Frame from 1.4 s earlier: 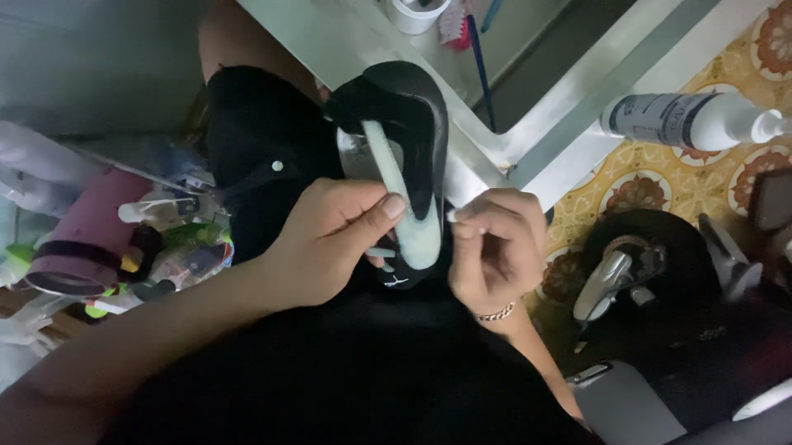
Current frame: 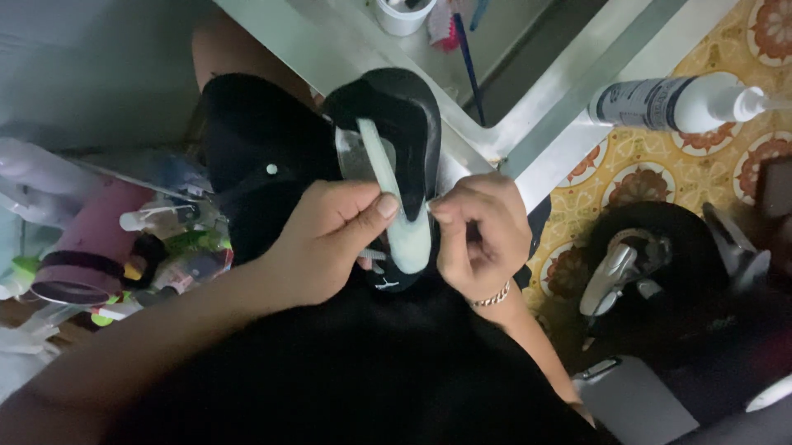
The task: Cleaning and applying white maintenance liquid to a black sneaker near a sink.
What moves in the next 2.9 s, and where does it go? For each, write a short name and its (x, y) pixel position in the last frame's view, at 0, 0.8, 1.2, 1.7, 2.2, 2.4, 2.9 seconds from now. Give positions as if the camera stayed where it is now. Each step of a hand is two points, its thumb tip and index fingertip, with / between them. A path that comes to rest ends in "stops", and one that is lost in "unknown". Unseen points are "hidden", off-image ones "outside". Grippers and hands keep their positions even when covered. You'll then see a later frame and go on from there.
small white cleaning wad: (432, 205) (431, 206) (425, 213) (426, 213) (428, 241) (499, 201) (506, 137)
left hand: (392, 205)/(393, 236) (392, 200)/(391, 233) (391, 202)/(383, 237) (392, 203)/(386, 238) (384, 195)/(381, 229) (387, 191)/(383, 225) (359, 152)/(389, 167)
right hand: (442, 204)/(442, 210) (441, 205)/(438, 211) (433, 208)/(436, 211) (431, 206)/(434, 209) (435, 231)/(438, 232) (516, 202)/(511, 195) (498, 161)/(523, 135)

